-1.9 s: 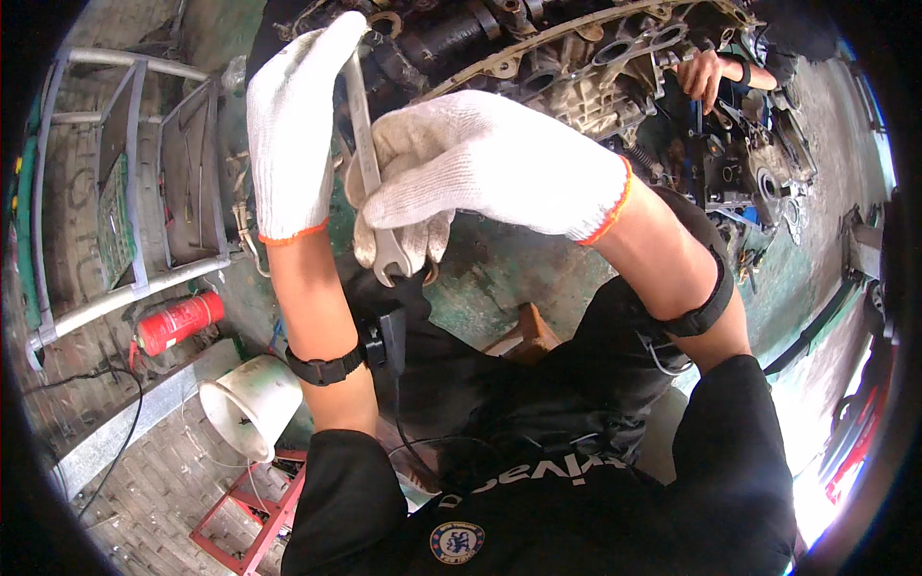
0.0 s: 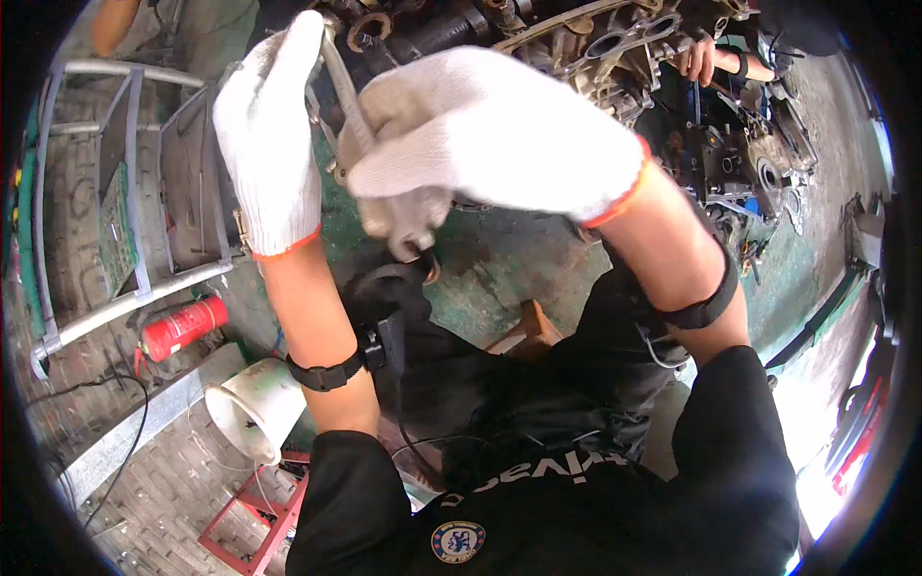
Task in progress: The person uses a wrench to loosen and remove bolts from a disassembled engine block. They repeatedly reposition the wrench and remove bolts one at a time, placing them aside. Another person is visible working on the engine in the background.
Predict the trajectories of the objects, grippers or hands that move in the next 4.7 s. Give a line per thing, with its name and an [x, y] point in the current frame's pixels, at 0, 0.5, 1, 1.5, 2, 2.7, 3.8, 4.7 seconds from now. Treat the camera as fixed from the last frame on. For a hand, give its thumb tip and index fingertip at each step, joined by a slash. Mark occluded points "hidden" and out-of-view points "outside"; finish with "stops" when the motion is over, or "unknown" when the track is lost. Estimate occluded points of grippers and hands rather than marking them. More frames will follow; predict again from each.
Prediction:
silver combination wrench: [363, 138] [468, 33] [445, 76] [375, 121] [471, 43] [408, 18] [453, 45] [342, 136]
left hand: [310, 29]/[318, 26] [354, 33]/[337, 33] [355, 35]/[340, 34] [303, 34]/[313, 28] [344, 37]/[347, 25] [345, 43]/[347, 32] [340, 39]/[329, 34] [335, 48]/[344, 29]
right hand: [353, 170]/[356, 178] outside/[450, 16] [448, 77]/[437, 97] [376, 143]/[378, 165] [466, 34]/[457, 62] outside [430, 16]/[426, 50] [316, 184]/[314, 198]

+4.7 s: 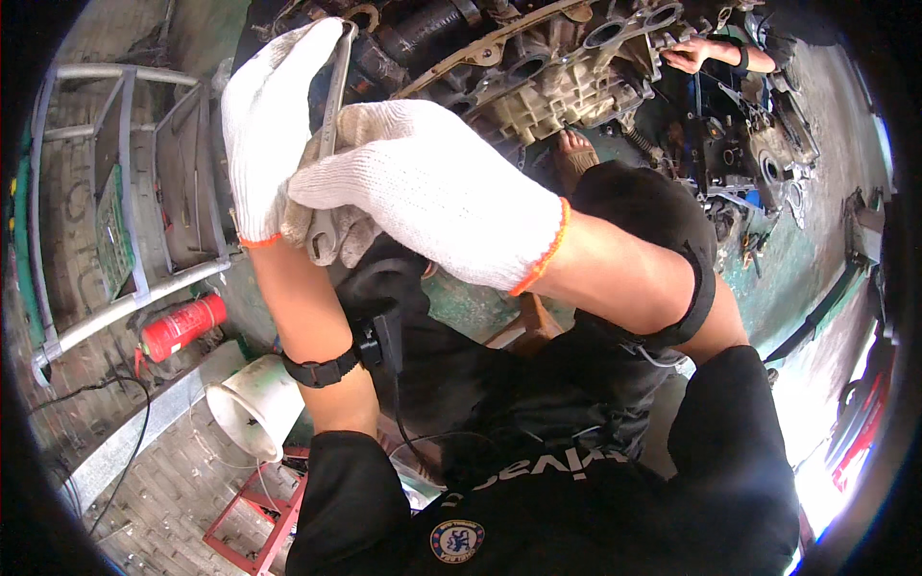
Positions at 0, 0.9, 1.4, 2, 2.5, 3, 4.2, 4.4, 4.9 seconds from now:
silver combination wrench: [329, 135] [450, 19] [369, 120] [402, 73] [449, 46] [323, 137] [378, 112] [334, 138] [430, 26]
left hand: [319, 44]/[329, 24] [327, 24]/[331, 19] [336, 34]/[331, 21] [312, 41]/[310, 27] [335, 35]/[325, 31] [268, 47]/[280, 10] [337, 29]/[335, 18] [285, 26]/[304, 14] [325, 22]/[328, 8]
right hand: [301, 187]/[301, 201] outside/[473, 26] [353, 155]/[370, 159] [388, 107]/[411, 139] [466, 59]/[468, 81] [318, 185]/[322, 198] [368, 147]/[381, 160] [342, 193]/[355, 196] [445, 30]/[450, 57]

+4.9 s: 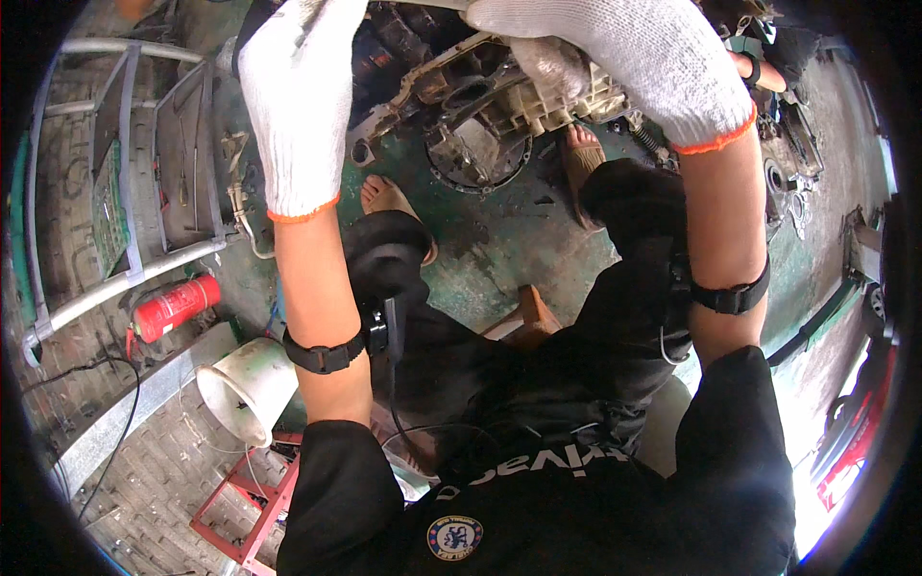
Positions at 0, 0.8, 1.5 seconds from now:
silver combination wrench: [458, 3] [417, 44] [389, 72]
left hand: outside [342, 19]/[341, 8] [322, 31]/[330, 33]
right hand: [481, 4]/[480, 33] [464, 77]/[454, 65] [413, 94]/[422, 105]

